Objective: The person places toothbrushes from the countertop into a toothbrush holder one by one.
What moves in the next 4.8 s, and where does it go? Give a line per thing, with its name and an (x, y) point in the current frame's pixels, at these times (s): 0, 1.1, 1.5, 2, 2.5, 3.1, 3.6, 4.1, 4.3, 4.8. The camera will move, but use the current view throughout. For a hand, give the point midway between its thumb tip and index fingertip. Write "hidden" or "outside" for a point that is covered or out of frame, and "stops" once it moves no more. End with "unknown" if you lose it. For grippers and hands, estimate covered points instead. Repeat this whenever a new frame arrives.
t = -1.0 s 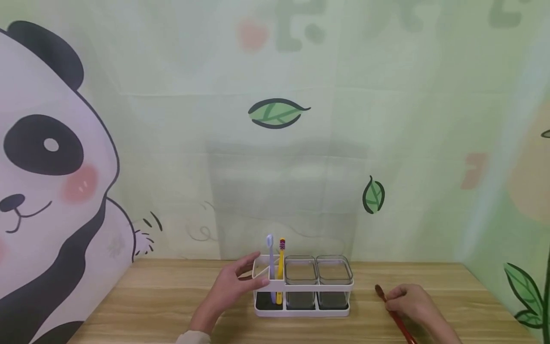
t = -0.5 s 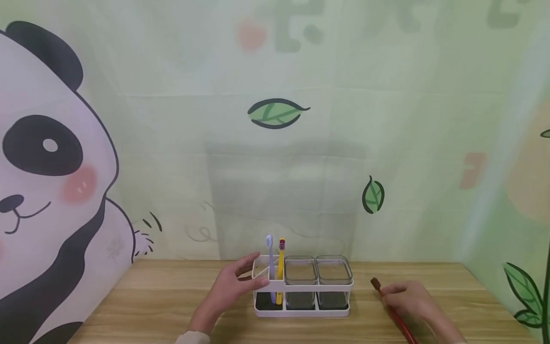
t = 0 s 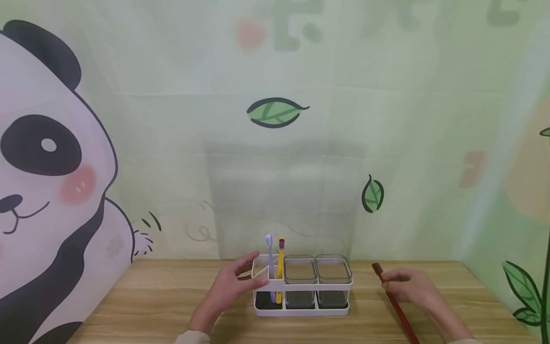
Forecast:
red toothbrush: (395, 304) (376, 280) (358, 268) (332, 253) (313, 244) (297, 242) (286, 254) (282, 266) (282, 268) (280, 273)
right hand: (370, 272) (361, 248) (349, 237) (330, 226) (315, 221) (300, 220) (288, 230) (282, 241) (281, 244) (280, 250)

